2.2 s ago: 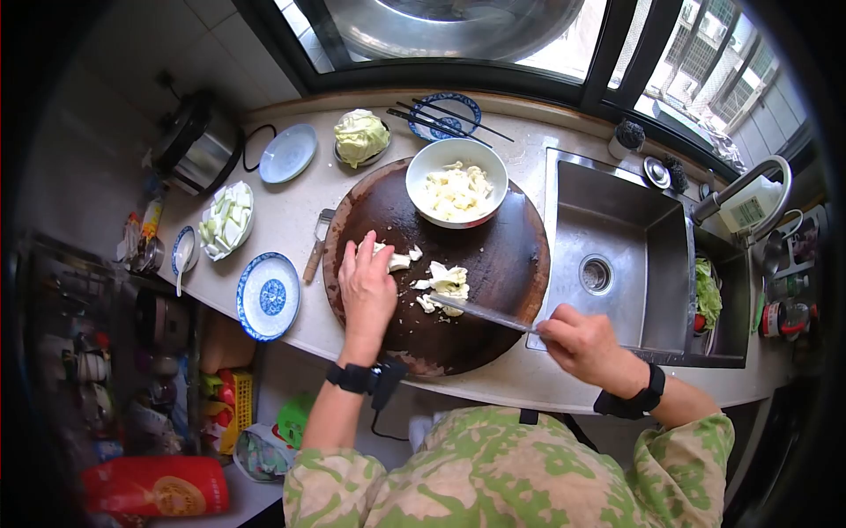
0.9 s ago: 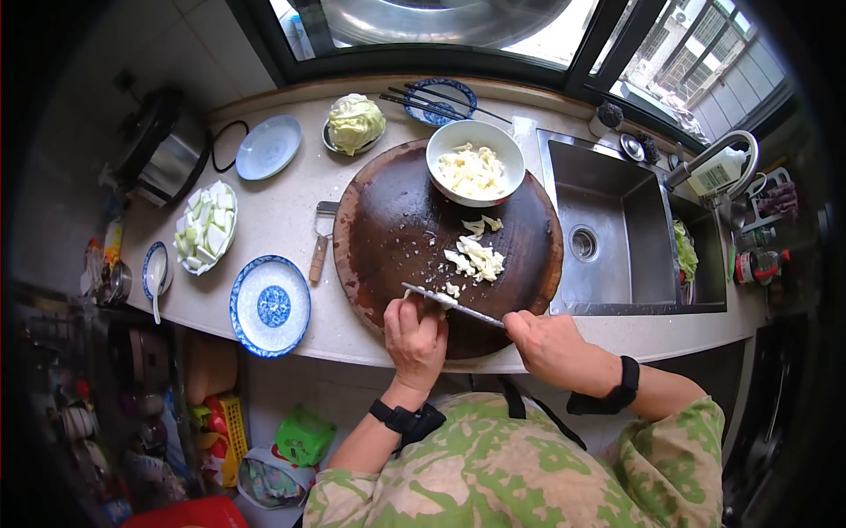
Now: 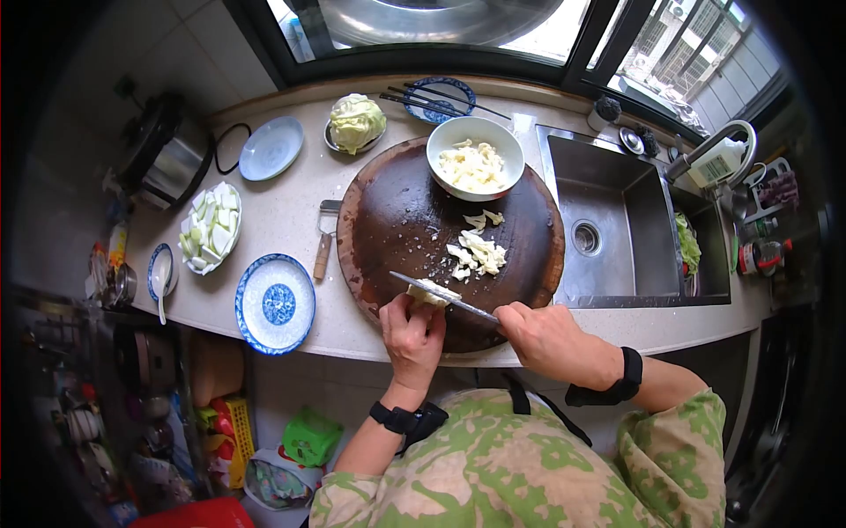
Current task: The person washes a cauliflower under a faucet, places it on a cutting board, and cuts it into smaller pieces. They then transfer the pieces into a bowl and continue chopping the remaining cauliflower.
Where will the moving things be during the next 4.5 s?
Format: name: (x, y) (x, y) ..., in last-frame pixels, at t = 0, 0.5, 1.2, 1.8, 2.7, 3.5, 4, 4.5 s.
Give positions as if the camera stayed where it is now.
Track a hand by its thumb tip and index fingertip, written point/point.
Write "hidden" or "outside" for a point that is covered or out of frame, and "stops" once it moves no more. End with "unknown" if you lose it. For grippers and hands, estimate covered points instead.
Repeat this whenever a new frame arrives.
cleaver with wooden handle: (449, 298) (464, 276) (451, 273) (456, 259) (449, 278) (453, 274) (468, 271) (466, 271)
cauliflower chunk: (430, 294) (441, 276) (440, 279) (440, 276) (438, 285) (439, 281) (448, 275) (447, 277)
left hand: (435, 311)/(431, 308) (438, 296)/(435, 292) (433, 296)/(431, 289) (435, 297)/(434, 291) (434, 303)/(433, 295) (439, 301)/(440, 284) (447, 296)/(448, 289) (448, 298)/(449, 290)
right hand: (514, 333)/(511, 325) (507, 314)/(515, 308) (507, 314)/(510, 308) (499, 300)/(504, 293) (509, 311)/(508, 303) (511, 313)/(516, 309) (520, 308)/(523, 303) (511, 309)/(515, 304)

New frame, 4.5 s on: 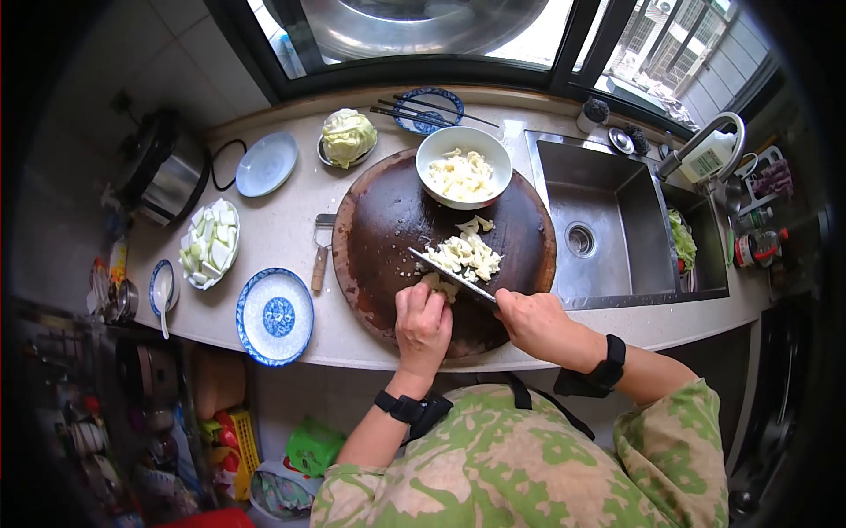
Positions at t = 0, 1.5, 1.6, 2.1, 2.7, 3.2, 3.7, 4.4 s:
cleaver with wooden handle: (457, 279) (438, 286) (433, 282) (445, 272) (439, 271) (445, 275) (435, 286) (437, 287)
cauliflower chunk: (440, 285) (432, 288) (434, 290) (434, 278) (433, 279) (426, 287) (428, 297) (425, 295)
left hand: (441, 305)/(442, 298) (434, 299)/(436, 295) (432, 303)/(434, 299) (430, 289)/(428, 280) (436, 284)/(432, 281) (427, 299)/(425, 293) (421, 308)/(423, 304) (415, 303)/(418, 298)
right hand: (503, 314)/(507, 308) (495, 321)/(494, 315) (488, 319)/(486, 312) (500, 313)/(498, 307) (486, 306)/(489, 302) (495, 311)/(495, 305) (490, 317)/(489, 311) (493, 321)/(492, 313)

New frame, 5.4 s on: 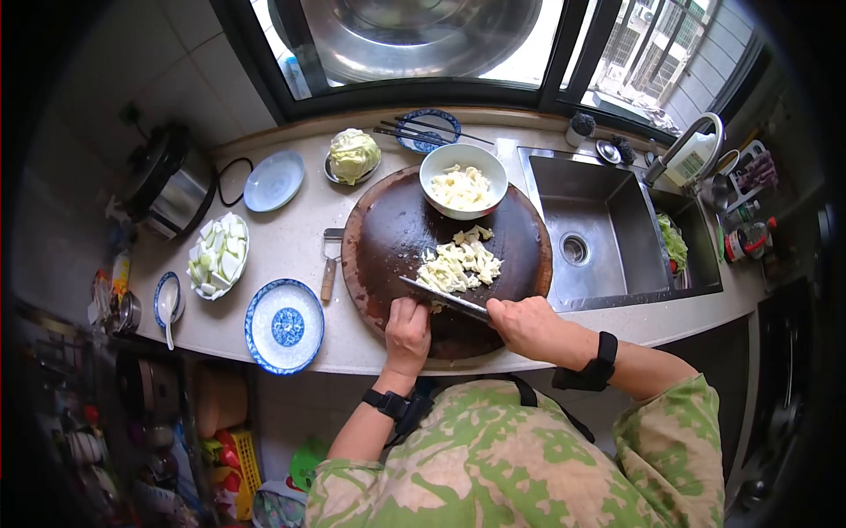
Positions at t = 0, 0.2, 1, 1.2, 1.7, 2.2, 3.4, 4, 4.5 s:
cleaver with wooden handle: (448, 298) (447, 299) (507, 255) (519, 257) (503, 289) (500, 217) (486, 285) (491, 224) (539, 264)
pile of chopped cauliflower: (460, 264) (460, 264) (464, 262) (465, 264) (477, 259) (479, 180) (466, 177) stops
left hand: (422, 313)/(426, 306) (422, 314)/(425, 309) (451, 291)/(426, 258) (472, 287)/(440, 243) (498, 277)/(478, 245) (496, 185)/(473, 164) (430, 264)/(432, 254) (484, 213)/(482, 200) (419, 207)/(417, 202)
right hand: (504, 324)/(501, 318) (507, 327)/(504, 319) (550, 291)/(549, 286) (545, 297)/(551, 294) (513, 313)/(509, 312) (507, 243)/(502, 239) (506, 315)/(501, 315) (502, 269)/(501, 269) (552, 295)/(543, 286)

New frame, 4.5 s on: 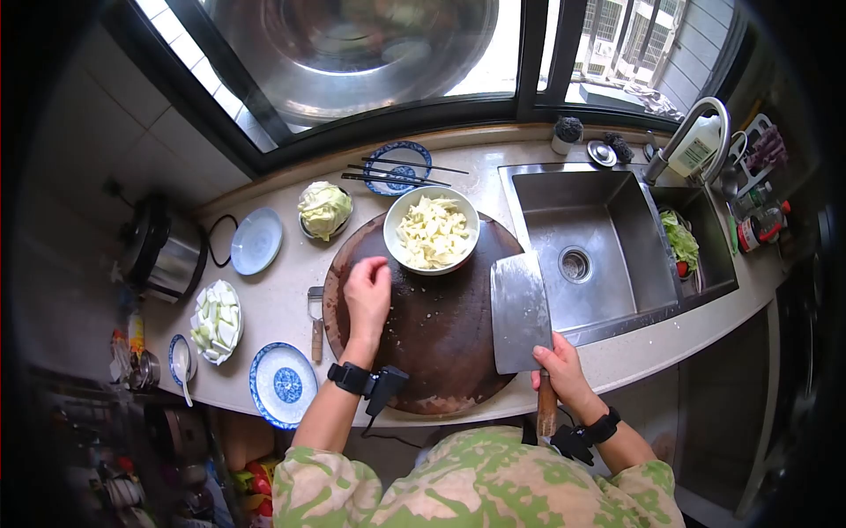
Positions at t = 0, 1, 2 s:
cleaver with wooden handle: (521, 314) (418, 348) (509, 282)
left hand: (388, 267)/(387, 260) (378, 318)/(389, 317) (376, 247)/(381, 256)
right hand: (535, 348)/(527, 336) (440, 379)/(436, 375) (548, 334)/(542, 312)

